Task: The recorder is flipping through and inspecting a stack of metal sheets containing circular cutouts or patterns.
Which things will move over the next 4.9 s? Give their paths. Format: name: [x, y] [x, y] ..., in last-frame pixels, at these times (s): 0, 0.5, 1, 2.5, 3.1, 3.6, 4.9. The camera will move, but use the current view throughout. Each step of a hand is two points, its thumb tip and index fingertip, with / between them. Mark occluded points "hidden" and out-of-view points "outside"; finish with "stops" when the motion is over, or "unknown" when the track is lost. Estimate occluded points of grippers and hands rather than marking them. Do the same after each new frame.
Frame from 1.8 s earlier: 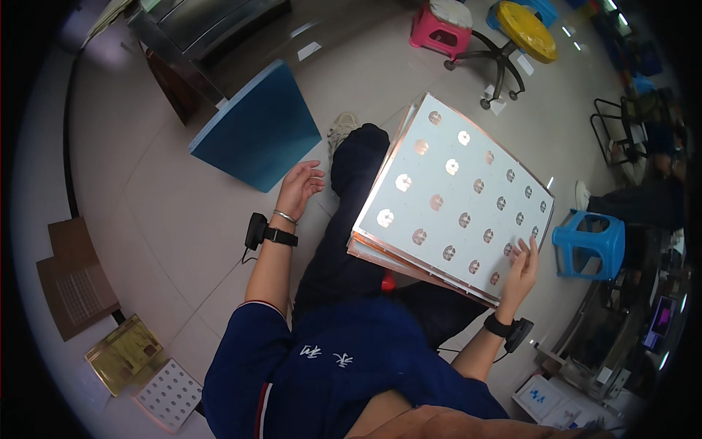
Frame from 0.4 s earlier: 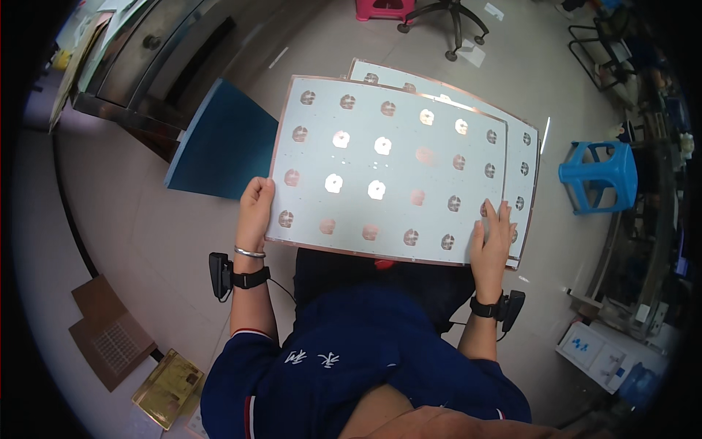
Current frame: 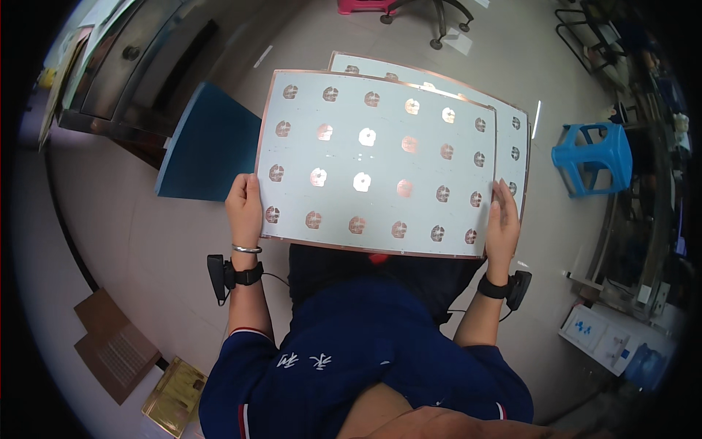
white copper-patterned sheet with blue back: [382, 162] [391, 176] [391, 186] [475, 117] [421, 115] [405, 114] [277, 170]
left hand: [252, 176]/[259, 187] [250, 170]/[255, 180] [246, 166]/[252, 176] [352, 206]/[351, 169] [253, 172]/[263, 154] [239, 173]/[249, 159] [256, 212]/[263, 205]
right hand: [496, 203]/[502, 183] [504, 204]/[509, 185] [510, 213]/[505, 188] [487, 208]/[483, 180] [541, 219]/[537, 192] [543, 208]/[529, 184] [392, 190]/[382, 157]

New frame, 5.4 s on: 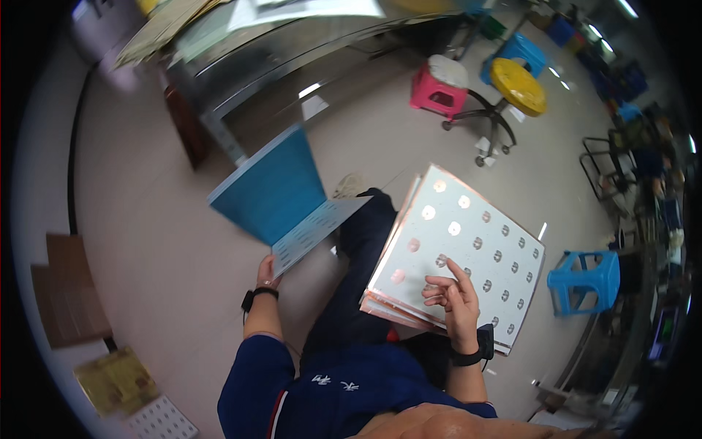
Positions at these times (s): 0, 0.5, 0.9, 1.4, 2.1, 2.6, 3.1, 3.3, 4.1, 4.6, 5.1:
white copper-patterned sheet with blue back: [309, 232] [269, 191] stops
left hand: [268, 259]/[271, 255] [250, 234]/[255, 234] [323, 216]/[327, 211] [369, 241]/[362, 243] [373, 238]/[361, 241] [368, 232]/[366, 236] [376, 239]/[369, 244] [384, 241]/[372, 247] [375, 236]/[364, 241] [382, 237]/[369, 243] [371, 233]/[361, 239]
right hand: [449, 285]/[446, 261] [493, 293]/[493, 276] [523, 295]/[530, 281] [505, 300]/[517, 288] [503, 300]/[517, 287] [507, 300]/[517, 288] [502, 303]/[512, 290] [500, 303]/[511, 289] [496, 305]/[506, 290] [494, 304]/[504, 289] [507, 307]/[520, 293]

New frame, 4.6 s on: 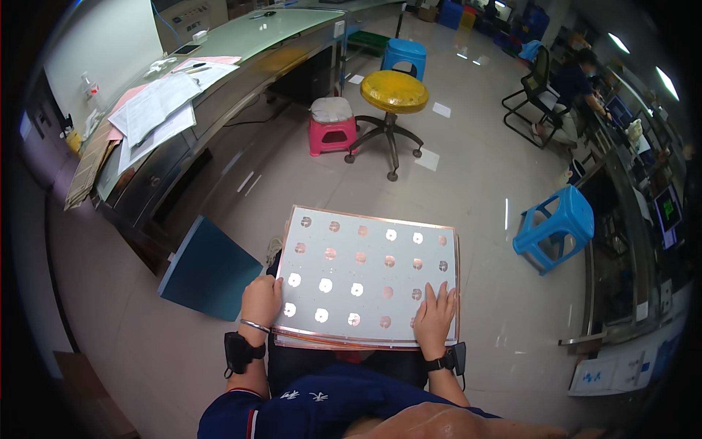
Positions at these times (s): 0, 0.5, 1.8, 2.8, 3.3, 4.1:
white copper-patterned sheet with blue back: [371, 275] [371, 275] [366, 273] [365, 276] [363, 275] [362, 258]
left hand: [278, 280]/[272, 288] [273, 280]/[270, 287] [264, 274]/[266, 279] [251, 276]/[255, 282] [249, 279]/[255, 284] [265, 290]/[265, 264]
right hand: [426, 305]/[431, 287] [442, 303]/[451, 285] [465, 295]/[465, 285] [473, 292]/[470, 279] [468, 293]/[467, 272] [477, 293]/[477, 273]

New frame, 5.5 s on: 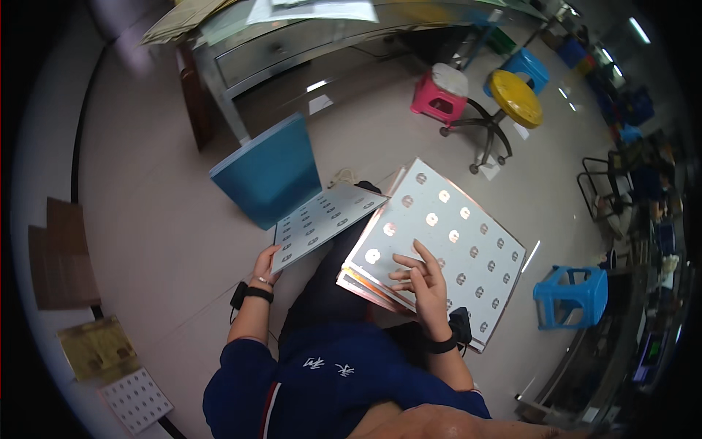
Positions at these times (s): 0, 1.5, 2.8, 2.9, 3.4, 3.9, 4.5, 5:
white copper-patterned sheet with blue back: [320, 221] [272, 171] stops
white copper-patterned sheet with blue back: [444, 244] [444, 244] [470, 248] [468, 247] [477, 230] [442, 204] [414, 211] [326, 219]
left hand: [277, 246]/[285, 243] [357, 219]/[357, 225] [318, 202]/[319, 214] [317, 201]/[320, 214] [324, 184]/[343, 172] [371, 225]/[375, 202] [338, 213]/[338, 193] [289, 236]/[297, 235]
right hand: [411, 270]/[413, 243] [487, 308]/[498, 297] [517, 307]/[523, 292] [516, 306]/[520, 290] [508, 299]/[503, 284] [494, 300]/[493, 284] [505, 294]/[497, 274] [482, 283]/[478, 264]

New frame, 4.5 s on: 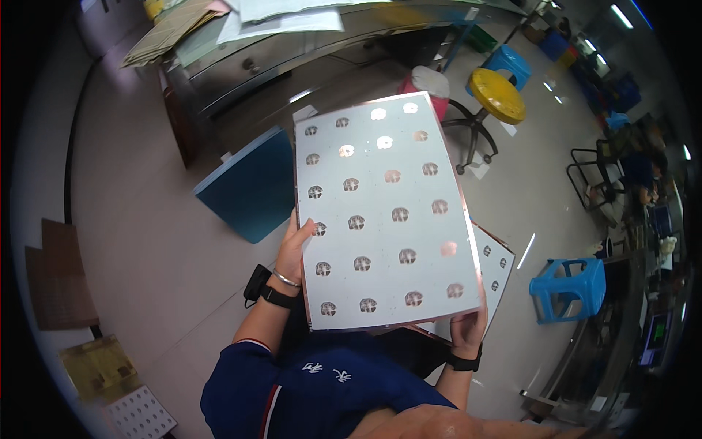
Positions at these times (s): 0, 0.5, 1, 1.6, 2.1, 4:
white copper-patterned sheet with blue back: [381, 214] [312, 228] [283, 225] [255, 185] stops
left hand: [311, 220]/[312, 201] [273, 246]/[282, 245] [248, 237]/[256, 235] [303, 218]/[311, 214] [330, 238]/[332, 235] [243, 340]/[244, 340]
right hand: [488, 294]/[479, 274] [462, 284]/[458, 265] [454, 284]/[451, 265] [496, 306]/[505, 295] [487, 313]/[497, 300] [482, 312]/[492, 298]

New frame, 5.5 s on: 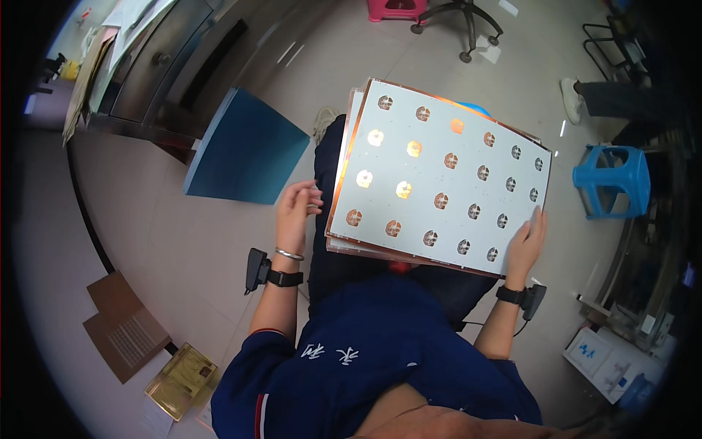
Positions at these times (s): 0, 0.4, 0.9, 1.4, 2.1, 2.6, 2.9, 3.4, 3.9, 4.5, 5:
white copper-patterned sheet with blue back: [444, 179] [446, 180] [450, 174] [458, 184] [472, 178] [494, 164] [494, 200] [349, 209] [305, 182] [300, 164] [300, 164]
left hand: [300, 191]/[308, 185] [334, 191]/[329, 192] [333, 187]/[334, 198] [321, 183]/[323, 194] [302, 175]/[315, 157] [428, 228]/[410, 186] [420, 250]/[403, 213] [320, 259]/[325, 248] [275, 223]/[282, 210] [418, 199]/[417, 203] [437, 204]/[424, 211]
right hand: [529, 224]/[539, 208] [520, 226]/[533, 209] [527, 223]/[540, 207] [558, 223]/[560, 207] [544, 218]/[533, 204] [549, 241]/[543, 219] [565, 237]/[555, 217] [532, 232]/[517, 196] [540, 224]/[533, 197] [554, 235]/[562, 220] [552, 235]/[559, 219]

